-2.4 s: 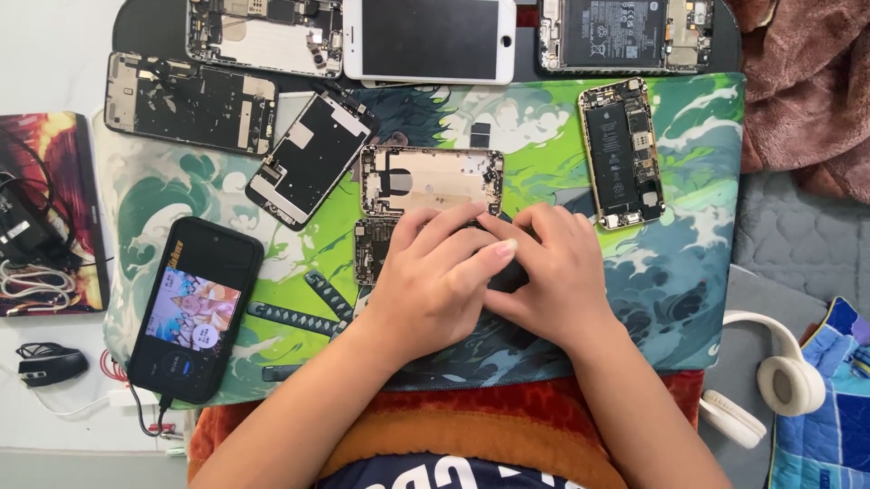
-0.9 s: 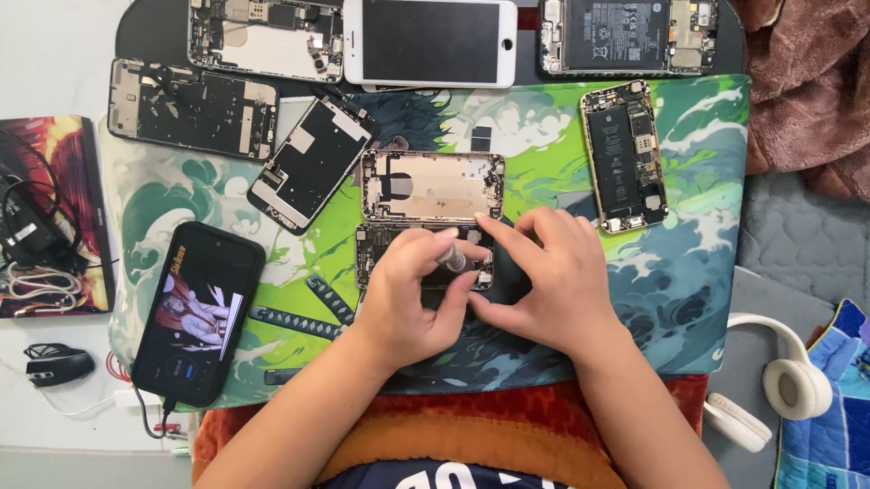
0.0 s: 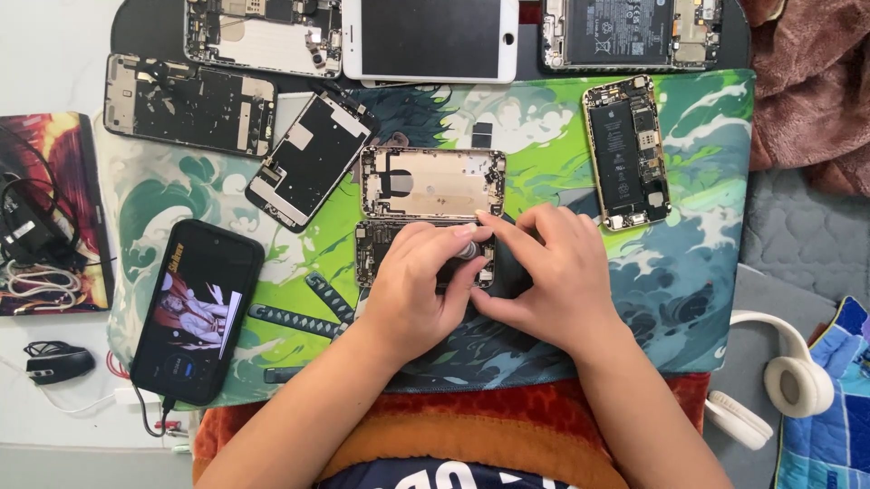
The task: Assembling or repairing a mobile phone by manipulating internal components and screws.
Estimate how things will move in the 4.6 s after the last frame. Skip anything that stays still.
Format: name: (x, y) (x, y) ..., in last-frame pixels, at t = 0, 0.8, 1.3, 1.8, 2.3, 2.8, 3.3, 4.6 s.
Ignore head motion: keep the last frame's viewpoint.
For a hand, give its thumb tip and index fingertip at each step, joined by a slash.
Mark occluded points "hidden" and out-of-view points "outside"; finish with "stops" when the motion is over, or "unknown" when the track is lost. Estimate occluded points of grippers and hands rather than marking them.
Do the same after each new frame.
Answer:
silver precision screwdriver: (466, 251) (471, 253) (472, 255) (445, 237) (418, 218) (404, 194) (397, 192) (372, 184)
left hand: (482, 254)/(471, 225) (481, 256)/(479, 231) (478, 259)/(479, 234) (486, 263)/(516, 252) (430, 227)/(389, 197) (419, 202)/(379, 171) (417, 201)/(362, 167) (391, 184)/(312, 146)
right hand: (468, 282)/(479, 214) (468, 282)/(477, 215) (468, 281)/(476, 221) (475, 277)/(479, 211) (468, 282)/(478, 216) (468, 285)/(474, 216) (466, 287)/(477, 216) (439, 205)/(435, 206)

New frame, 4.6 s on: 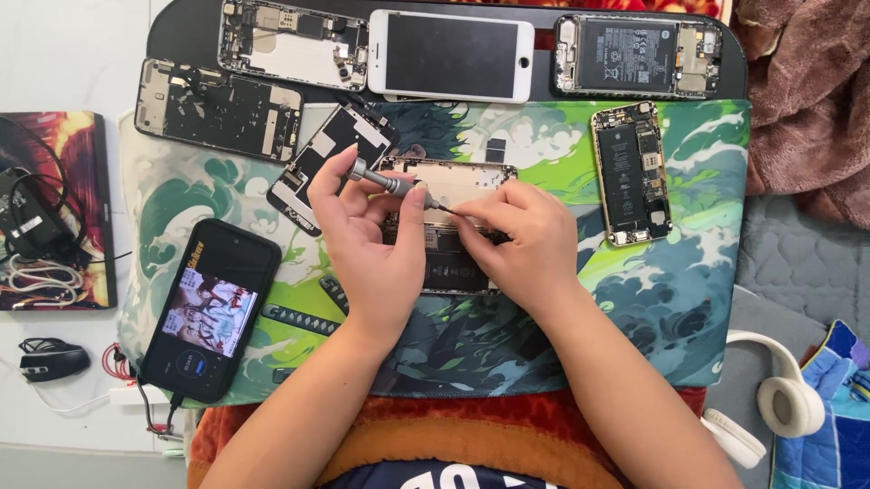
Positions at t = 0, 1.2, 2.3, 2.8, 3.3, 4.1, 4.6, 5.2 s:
silver precision screwdriver: (400, 187) (400, 189) (402, 188) (395, 197) (432, 215) (441, 215) hidden hidden
left hand: (418, 188)/(347, 148) (419, 190)/(350, 151) (420, 190)/(354, 150) (425, 205)/(360, 161) (452, 221)/(415, 186) (457, 222)/(426, 189) (477, 232)/(489, 207) (491, 225)/(493, 200)
right hand: (459, 212)/(455, 212) (460, 211)/(459, 216) (462, 215)/(453, 213) (488, 265)/(496, 221) (485, 291)/(494, 227) stops

